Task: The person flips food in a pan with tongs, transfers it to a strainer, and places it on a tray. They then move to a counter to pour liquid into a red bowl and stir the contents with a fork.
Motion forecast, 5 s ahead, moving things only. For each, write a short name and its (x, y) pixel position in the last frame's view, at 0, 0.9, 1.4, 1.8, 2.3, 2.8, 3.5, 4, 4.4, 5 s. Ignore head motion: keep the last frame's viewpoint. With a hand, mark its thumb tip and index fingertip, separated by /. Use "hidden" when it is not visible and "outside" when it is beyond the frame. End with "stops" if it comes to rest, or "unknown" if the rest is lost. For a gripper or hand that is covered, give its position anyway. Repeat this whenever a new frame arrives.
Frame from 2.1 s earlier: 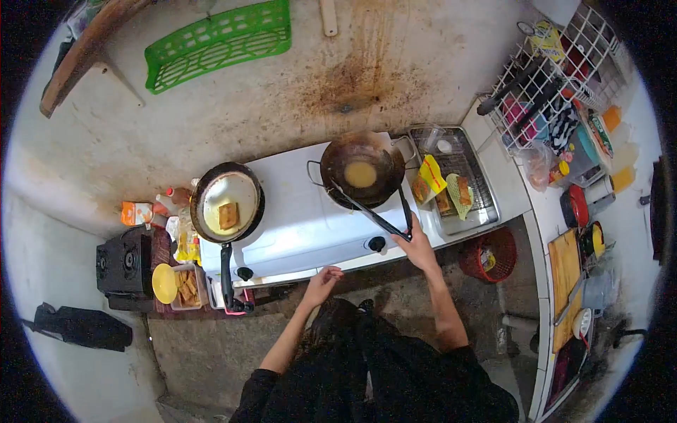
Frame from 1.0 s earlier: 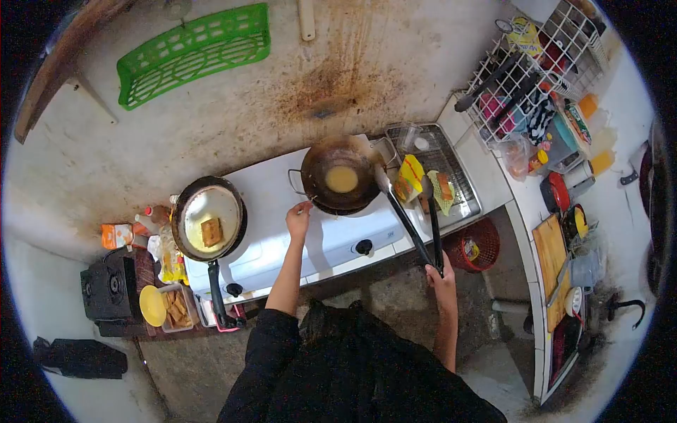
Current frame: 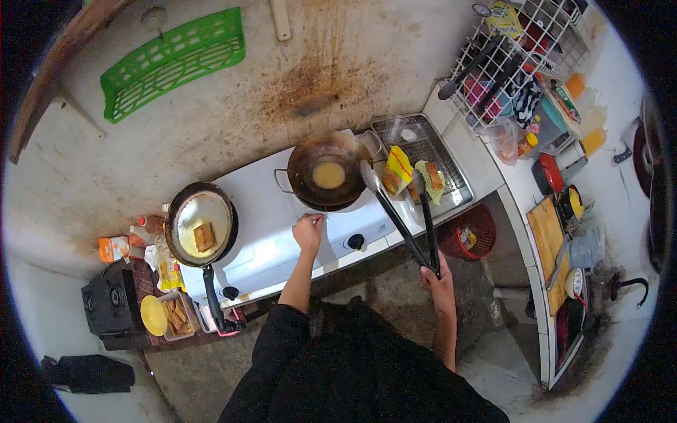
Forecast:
black and steel tongs: (413, 223) (416, 226) (420, 239) (422, 237) (499, 235) (535, 250) (540, 244) (545, 240) (539, 250) (539, 250)
red square bowl: (547, 173) (547, 173) (547, 173) (547, 173) (547, 173) (547, 173) (547, 173) (547, 175) (548, 175) (554, 185)
metal fork: hidden hidden hidden hidden (554, 185) (554, 185) (554, 185) (554, 184) (556, 185) (571, 189)
left hand: (323, 218)/(319, 216) (348, 265)/(346, 260) (344, 242)/(342, 242) (389, 266)/(387, 262) (485, 260)/(487, 253) (525, 255)/(527, 252) (542, 190)/(536, 178) (546, 171)/(537, 168) (546, 176)/(540, 174) (550, 188)/(542, 179)
right hand: (423, 267)/(434, 249) (425, 271)/(436, 252) (430, 283)/(440, 267) (441, 285)/(446, 272) (512, 267)/(525, 256) (542, 266)/(553, 270) (540, 248)/(555, 258) (549, 254)/(562, 265) (575, 214)/(583, 212) (567, 204)/(569, 201)

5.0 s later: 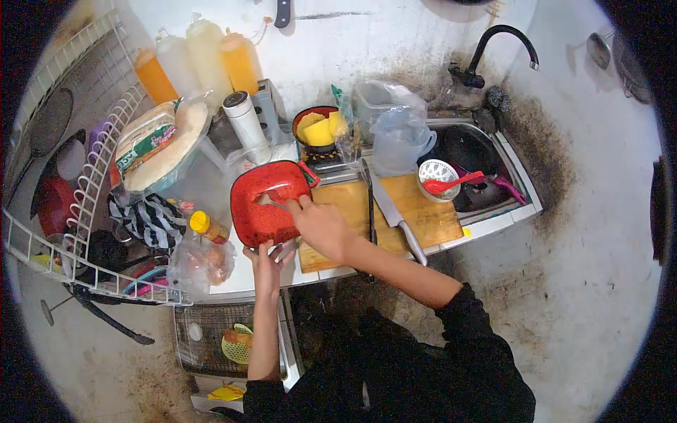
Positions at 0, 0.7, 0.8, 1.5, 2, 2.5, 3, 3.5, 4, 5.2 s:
red square bowl: (272, 205) (294, 210) (304, 211) (300, 215) (318, 206) (328, 200) (325, 201) (297, 221) (274, 243) (276, 241)
metal fork: (279, 204) (309, 192) (312, 194) (325, 216) (330, 183) (334, 176) (328, 180) (300, 210) (271, 231) (274, 227)
translucent plastic measuring jug: (400, 141) (400, 141) (400, 141) (400, 141) (398, 138) (396, 137) (400, 124) (380, 113) (346, 141) (336, 168)
clear plastic bag with red and white label: (389, 103) (389, 103) (389, 103) (389, 103) (389, 103) (386, 103) (363, 102) (335, 144) (306, 152) (293, 143)
left hand: (270, 242)/(256, 237) (277, 251)/(256, 236) (281, 250)/(260, 234) (285, 251)/(280, 240) (306, 241)/(298, 231) (323, 234)/(309, 226) (324, 235)/(305, 231) (299, 257)/(287, 258) (281, 283)/(267, 283) (279, 283)/(265, 279)
right hand: (303, 218)/(300, 206) (341, 213)/(329, 203) (343, 213)/(332, 202) (430, 132)/(433, 125) (428, 133)/(421, 135) (425, 124)/(424, 125) (430, 101)/(427, 105) (420, 87)/(424, 92) (388, 102)/(382, 101) (367, 125)/(375, 135)

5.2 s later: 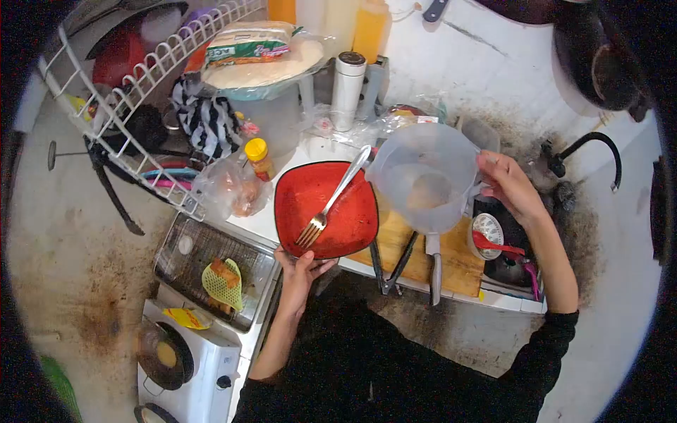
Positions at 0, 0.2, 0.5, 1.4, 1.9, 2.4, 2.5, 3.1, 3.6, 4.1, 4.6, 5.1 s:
red square bowl: (326, 209) (326, 204) (324, 201) (345, 205) (359, 217) (356, 235) (356, 238) (361, 274) (357, 253) stops
metal fork: (335, 196) (336, 191) (334, 187) (357, 191) (371, 206) (372, 219) (374, 231) (369, 225) (388, 211) (379, 216) (389, 235) (387, 236)
translucent plastic measuring jug: (426, 177) (463, 169) (483, 172) (469, 179) stops
clear plastic bag with red and white label: (386, 129) (398, 133) (405, 143) stops
left hand: (309, 250)/(294, 238) (308, 245)/(294, 232) (305, 242)/(289, 226) (323, 246)/(308, 228) (331, 252)/(319, 234) (316, 262)/(307, 241) (314, 259)/(314, 241) (303, 245)/(324, 251) (300, 216)/(328, 218) (305, 212)/(339, 217) stops
right hand: (479, 158)/(478, 170) (512, 161)/(515, 178) (519, 175)/(518, 185) (501, 185)/(497, 194) (418, 197)/(417, 179) (404, 215)/(395, 208) (406, 219)/(396, 213) (405, 230)/(401, 224) (415, 223)/(395, 212) (417, 224)/(402, 216) (417, 233)/(402, 227) (418, 235)/(403, 231)

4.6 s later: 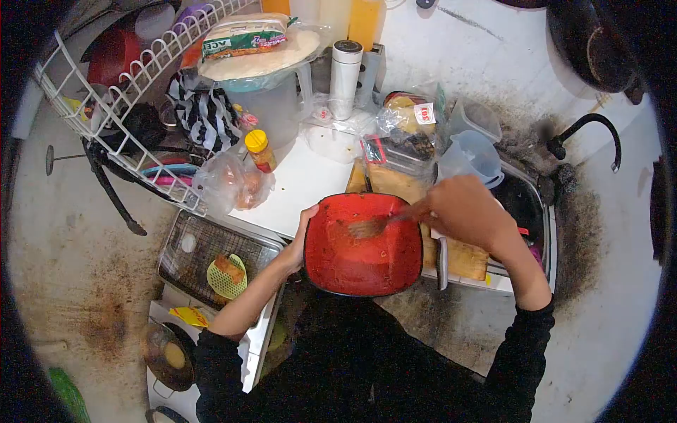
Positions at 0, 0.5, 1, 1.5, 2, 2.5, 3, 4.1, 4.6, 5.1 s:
red square bowl: (363, 244) (363, 242) (365, 246) (364, 249) (361, 241) (364, 233) (358, 221) (369, 235) (369, 244) (361, 231)
metal fork: (396, 218) (394, 218) (391, 218) (390, 209) (380, 208) (371, 212) (392, 199) (395, 198) (372, 202) (372, 210)
left hand: (315, 202)/(344, 206) (311, 200)/(342, 205) (310, 202)/(341, 207) (315, 201)/(350, 205) (307, 194)/(347, 197) (298, 194)/(333, 194) (299, 214)/(316, 206) (306, 224)/(331, 225) (300, 216)/(328, 220) (294, 211)/(321, 205)
right hand: (424, 214)/(408, 209) (425, 216)/(410, 212) (423, 222)/(404, 215) (430, 213)/(417, 210) (422, 212)/(402, 202) (418, 225)/(403, 214) (412, 213)/(407, 212) (420, 202)/(413, 202) (413, 210)/(401, 202) (414, 228)/(395, 215)

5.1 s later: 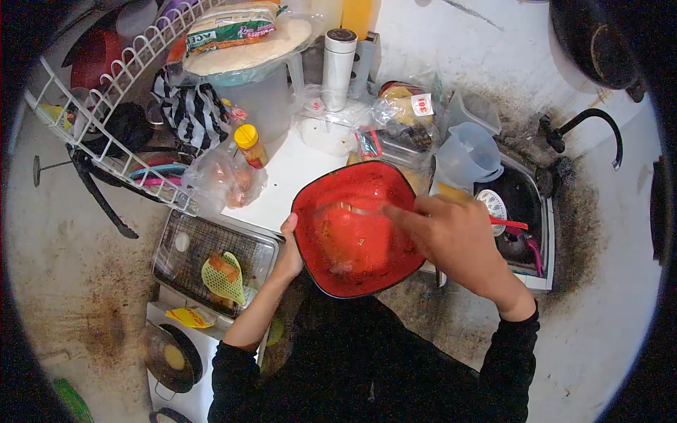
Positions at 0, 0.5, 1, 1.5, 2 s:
red square bowl: (358, 229) (358, 222) (357, 217) (345, 206) (344, 201)
metal fork: (370, 211) (374, 227) (398, 226) (393, 220) (398, 209)
left hand: (287, 211)/(316, 203) (282, 207)/(318, 197) (281, 203)/(315, 192) (275, 198)/(304, 184) (285, 189)/(307, 172)
right hand: (415, 230)/(395, 216) (422, 240)/(400, 222) (439, 237)/(424, 227) (425, 223)/(416, 217) (419, 205)/(412, 204)

